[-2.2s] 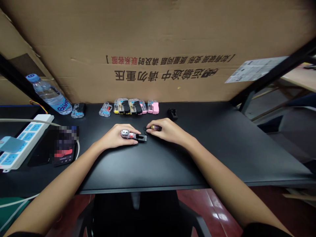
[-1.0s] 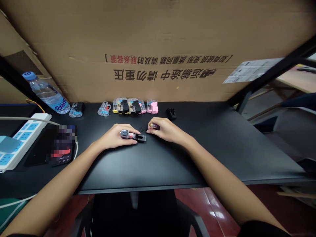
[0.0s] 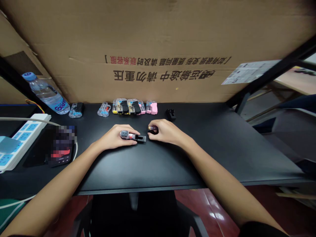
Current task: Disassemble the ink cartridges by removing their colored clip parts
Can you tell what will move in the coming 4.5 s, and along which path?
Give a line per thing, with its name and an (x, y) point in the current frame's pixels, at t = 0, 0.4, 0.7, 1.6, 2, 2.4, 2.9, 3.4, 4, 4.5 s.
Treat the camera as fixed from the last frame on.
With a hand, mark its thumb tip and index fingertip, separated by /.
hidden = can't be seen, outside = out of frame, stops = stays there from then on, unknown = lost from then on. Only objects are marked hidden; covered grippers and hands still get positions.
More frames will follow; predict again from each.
purple craft knife with gold cap: (153, 129) (160, 124) (169, 117) (171, 117) (171, 117) (173, 119) (170, 120) (167, 117) (167, 120) (163, 122)
small black rubber ring: (149, 127) (153, 126) (157, 125) stops
right hand: (150, 134)/(151, 132) (158, 129)/(159, 127) (164, 120)/(164, 120) (169, 123)/(170, 122) (170, 122)/(167, 119) (171, 122)/(169, 120) (167, 124)/(168, 123) (164, 121)/(163, 119) (164, 125)/(165, 123) (159, 126)/(159, 125)

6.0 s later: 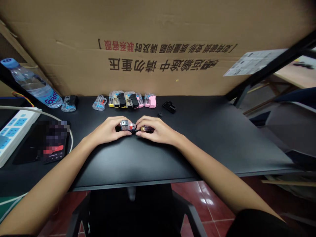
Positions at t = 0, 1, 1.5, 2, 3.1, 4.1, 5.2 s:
purple craft knife with gold cap: (147, 129) (148, 130) (151, 128) (180, 103) (174, 104) (131, 108) (144, 128)
clear ink cartridge: (128, 126) (130, 129) (129, 126) (126, 123) hidden (102, 108) (102, 110)
black cartridge clip: (135, 131) (136, 133) (139, 132) (169, 107) (164, 106) stops
clear ink cartridge: (129, 98) (129, 98) (129, 98) (129, 98) (129, 98) (127, 98) (125, 120)
black cartridge clip: (134, 100) (134, 100) (134, 100) (134, 100) (134, 100) hidden (138, 121)
left hand: (132, 133)/(132, 127) (133, 133)/(133, 128) (131, 132)/(132, 122) (129, 127)/(132, 112) (112, 118)/(110, 119) (116, 118)/(116, 120) (130, 124)/(130, 115)
right hand: (138, 132)/(138, 132) (140, 129)/(142, 132) (143, 130)/(146, 133) (171, 103)/(177, 110) (166, 104)/(166, 107) (128, 111)/(126, 96) (135, 124)/(131, 117)

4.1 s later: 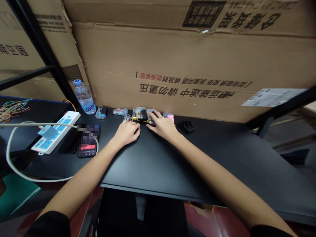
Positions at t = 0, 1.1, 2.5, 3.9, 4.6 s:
purple craft knife with gold cap: (152, 122) (165, 141) (167, 140) (179, 134) (178, 133)
clear ink cartridge: (151, 114) (152, 132) (148, 130) (150, 137) (151, 140)
black cartridge clip: hidden (160, 135) (154, 137) (157, 142) (158, 144)
left hand: (138, 129)/(138, 131) (155, 136)/(155, 128) (150, 134)/(150, 124) (157, 148)/(156, 140) (158, 150)/(157, 140)
right hand: (148, 125)/(148, 112) (157, 137)/(154, 130) (161, 140)/(158, 136) (166, 124)/(162, 137) (161, 126)/(161, 138)

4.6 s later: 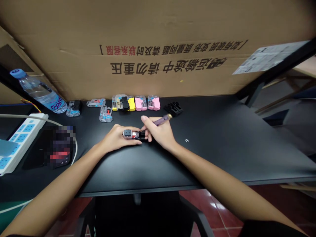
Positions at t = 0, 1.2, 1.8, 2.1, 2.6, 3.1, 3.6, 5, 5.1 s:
purple craft knife with gold cap: (160, 121) (164, 128) (161, 124) (160, 130) (160, 121) (159, 119) (158, 119) (152, 124) (150, 126)
clear ink cartridge: (131, 134) (132, 135) (131, 131) (131, 128) (132, 128) (133, 128) (131, 126) (126, 124) (127, 124)
black cartridge clip: (142, 136) (142, 136) (140, 133) (139, 131) (141, 131) (141, 130) (140, 127) (136, 123) (136, 123)
left hand: (141, 143)/(141, 131) (140, 143)/(142, 131) (140, 138)/(139, 127) (141, 135)/(139, 126) (141, 135)/(139, 126) (140, 133)/(139, 122) (138, 131)/(137, 121) (136, 130)/(133, 118) (136, 130)/(133, 118)
right hand: (140, 116)/(143, 130) (142, 122)/(143, 138) (141, 117)/(142, 131) (140, 120)/(143, 135) (142, 114)/(142, 128) (144, 112)/(142, 126) (142, 112)/(141, 126) (144, 120)/(141, 129) (142, 122)/(140, 130)

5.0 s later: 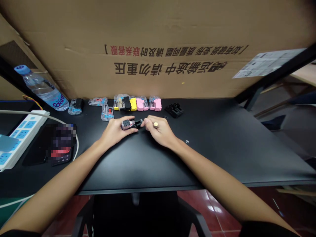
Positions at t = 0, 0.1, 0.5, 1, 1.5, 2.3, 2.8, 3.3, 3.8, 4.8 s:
purple craft knife with gold cap: (154, 124) (151, 126) (148, 130) (156, 121) (147, 123) (142, 129) (144, 126) (152, 124) (173, 112) (151, 124)
clear ink cartridge: (128, 124) (128, 124) (128, 124) (127, 124) (122, 119) (124, 120) (124, 120) (123, 120) (123, 120) (130, 122)
black cartridge clip: (138, 123) (137, 123) (138, 123) (138, 122) (133, 116) (133, 117) (133, 118) (133, 118) (133, 118) (140, 126)
left hand: (137, 129)/(135, 118) (137, 129)/(135, 118) (137, 130)/(135, 118) (137, 129)/(136, 120) (131, 121)/(130, 116) (130, 122)/(130, 117) (130, 123)/(130, 117) (130, 122)/(130, 117) (130, 122)/(130, 117) (134, 128)/(133, 122)
right hand: (145, 119)/(142, 128) (143, 122)/(141, 129) (139, 131)/(136, 129) (149, 121)/(145, 122) (147, 125)/(140, 119) (140, 130)/(135, 130) (142, 128)/(136, 125) (150, 128)/(148, 125) (168, 117)/(170, 116) (143, 129)/(140, 124)

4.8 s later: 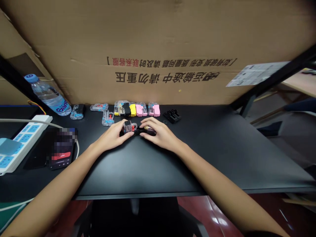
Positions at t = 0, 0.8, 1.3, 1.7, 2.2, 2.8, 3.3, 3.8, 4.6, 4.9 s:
purple craft knife with gold cap: (149, 129) (150, 133) (150, 134) (154, 131) (154, 131) (154, 130) (182, 109) (181, 110) (179, 110) (173, 113)
clear ink cartridge: (130, 127) (133, 132) (134, 131) (129, 126) (91, 107) (97, 118) (95, 120) stops
black cartridge clip: (139, 131) (139, 136) (140, 135) (142, 134) (142, 135) (142, 134) (170, 113) (169, 115) stops
clear ink cartridge with black clip: (124, 108) (124, 108) (124, 108) (124, 108) (124, 108) (124, 108) (124, 108) (124, 108) (124, 108) (124, 100)
left hand: (134, 133)/(132, 127) (132, 136)/(134, 130) (133, 136)/(134, 130) (131, 130)/(131, 113) (95, 107)/(97, 100) (98, 115)/(97, 110) (122, 125)/(123, 127) (125, 127)/(127, 128) (130, 128)/(127, 117) (129, 124)/(128, 112)
right hand: (142, 134)/(139, 129) (142, 134)/(140, 134) (143, 133)/(142, 135) (144, 131)/(145, 134) (145, 131)/(145, 134) (147, 129)/(147, 133) (174, 109)/(176, 114) (173, 112)/(177, 116) (170, 108)/(173, 115) (165, 112)/(163, 113)

